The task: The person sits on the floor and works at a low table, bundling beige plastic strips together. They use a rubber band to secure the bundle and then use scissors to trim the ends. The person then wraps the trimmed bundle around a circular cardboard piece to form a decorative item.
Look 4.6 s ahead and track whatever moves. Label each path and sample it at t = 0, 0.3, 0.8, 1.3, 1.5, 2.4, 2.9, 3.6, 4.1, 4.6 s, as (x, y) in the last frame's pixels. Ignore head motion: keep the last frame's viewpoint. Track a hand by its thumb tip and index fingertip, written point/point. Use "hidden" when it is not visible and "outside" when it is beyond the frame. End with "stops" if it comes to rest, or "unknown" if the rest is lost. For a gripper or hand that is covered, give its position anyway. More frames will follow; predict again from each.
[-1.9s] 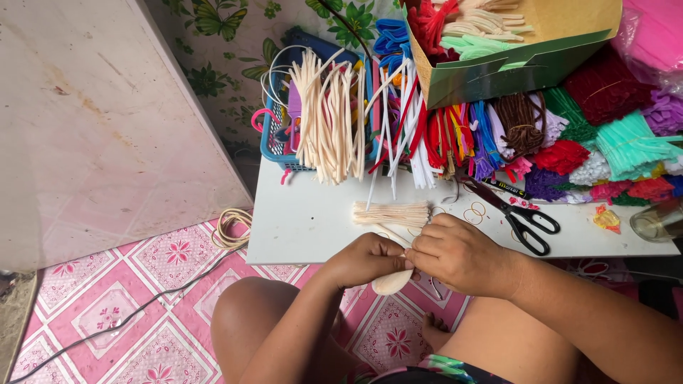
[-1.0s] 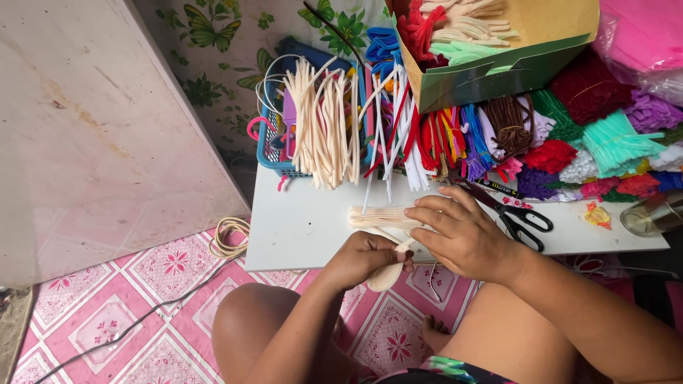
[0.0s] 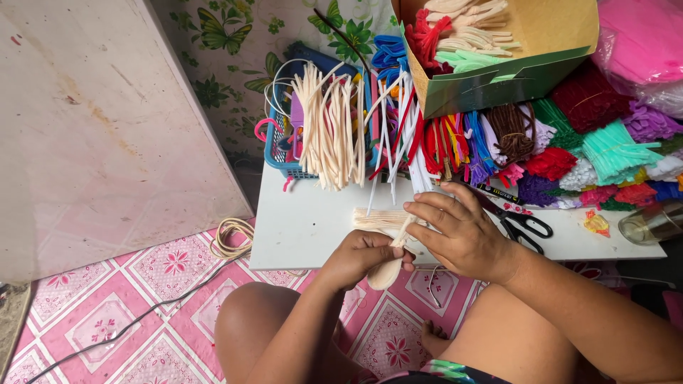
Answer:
beige pipe-cleaner petal: (386, 269) (390, 264) (405, 257) (409, 259) (411, 260) (393, 262) (393, 251) (393, 235) (391, 241) (395, 256)
left hand: (406, 249)/(404, 261) (405, 249)/(396, 264) (408, 265)/(396, 274) (406, 262)/(397, 270) (408, 264)/(401, 270) (397, 245)/(398, 260) (413, 284)/(406, 287) (400, 244)/(401, 245) (399, 242)/(396, 248) (405, 251)/(396, 258)
right hand: (417, 233)/(409, 228) (408, 246)/(412, 244) (404, 250)/(409, 246) (404, 249)/(412, 248) (411, 251)/(414, 247) (410, 241)/(409, 240) (418, 280)/(428, 280) (406, 229)/(405, 222) (401, 223)/(394, 216) (403, 235)/(395, 231)

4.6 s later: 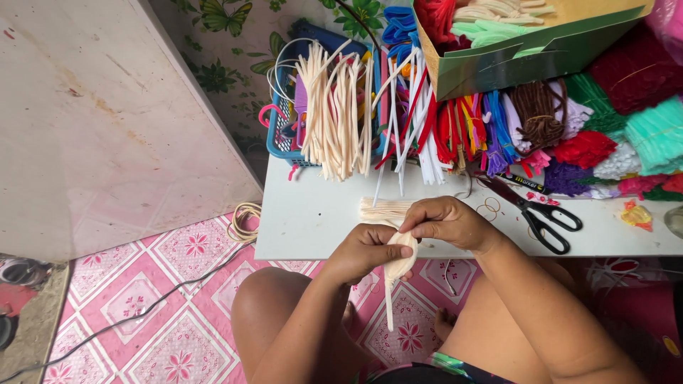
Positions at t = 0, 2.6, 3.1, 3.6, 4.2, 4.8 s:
beige pipe-cleaner petal: (399, 256) (346, 204) stops
right hand: (411, 230)/(403, 226) (430, 233)/(426, 223) (428, 225)/(424, 218) (428, 216)/(426, 212) (429, 216)/(427, 214) (435, 211)/(422, 206)

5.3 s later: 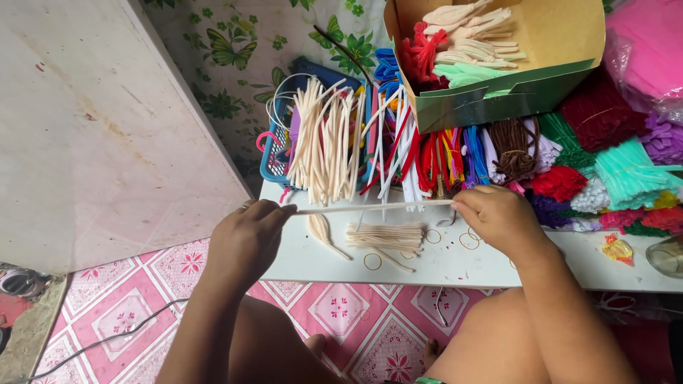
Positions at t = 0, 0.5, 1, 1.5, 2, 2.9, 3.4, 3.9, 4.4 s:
long beige pipe cleaner: (371, 207) (385, 148) (371, 162) (352, 169) (347, 168) (372, 230) (354, 224) (373, 243) (389, 239)
left hand: (276, 219)/(291, 213) (319, 218)/(318, 211) (385, 221)/(381, 224) (384, 229)/(382, 229) (385, 233)/(384, 231) (335, 209)/(342, 202) (337, 207)/(342, 204) (363, 225)/(366, 226) (385, 226)/(386, 221)
right hand: (457, 205)/(454, 202) (457, 185)/(452, 184) (391, 229)/(389, 234) (390, 242)/(389, 250) (389, 241)/(387, 251) (412, 251)/(412, 264) (396, 245)/(389, 239) (403, 236)/(403, 231) (406, 235)/(405, 231)

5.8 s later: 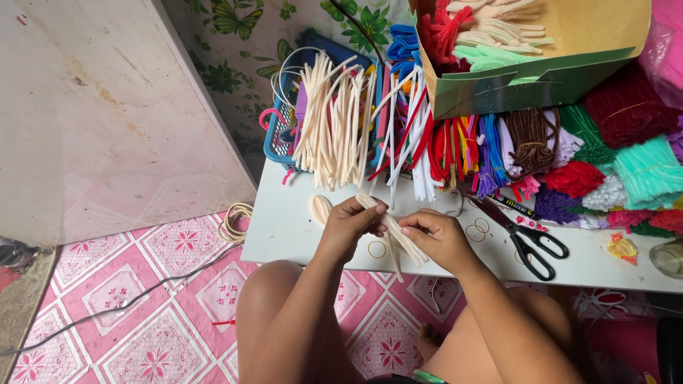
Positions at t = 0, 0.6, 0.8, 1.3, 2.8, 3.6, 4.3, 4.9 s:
long beige pipe cleaner: (392, 227) (392, 230) (409, 251) (411, 253) (400, 232) (387, 241) (369, 217) (370, 218)
short beige pipe-cleaner pieces: (394, 226) (392, 229) hidden hidden (400, 232) (387, 241) (369, 217) (376, 224)
long beige pipe cleaner: hidden hidden hidden hidden hidden hidden (409, 106) (435, 298)
left hand: (383, 208)/(384, 207) (384, 216)/(381, 204) (403, 252)/(401, 250) (408, 262)/(403, 262) (416, 228)/(403, 252) (401, 238)/(388, 256) (379, 207)/(386, 210) (378, 209)/(382, 205)
right hand: (402, 228)/(397, 223) (418, 242)/(417, 248) (418, 256)/(426, 266) (419, 257)/(422, 260) (385, 257)/(381, 265) (386, 172)/(381, 168) (394, 109)/(391, 103) (402, 250)/(401, 251)

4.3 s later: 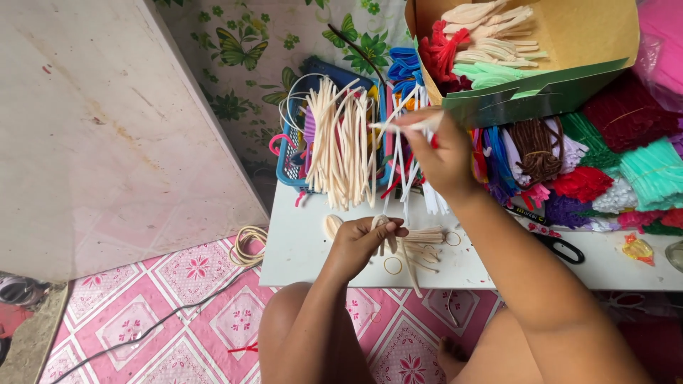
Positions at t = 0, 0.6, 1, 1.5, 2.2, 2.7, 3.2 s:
long beige pipe cleaner: (418, 126) (459, 314) (463, 315) (460, 318) (457, 318) (458, 318) (423, 268)
left hand: (394, 224)/(400, 227) (394, 227)/(397, 222) (394, 230)/(396, 226) (391, 228)/(394, 221) (387, 228)/(391, 218) (390, 227)/(393, 220) (394, 237)/(391, 240)
right hand: (404, 130)/(400, 124) (422, 266)/(421, 267) (420, 265)/(423, 270) (416, 262)/(422, 269) (416, 259)/(420, 267) (413, 257)/(421, 267) (408, 258)/(405, 250)

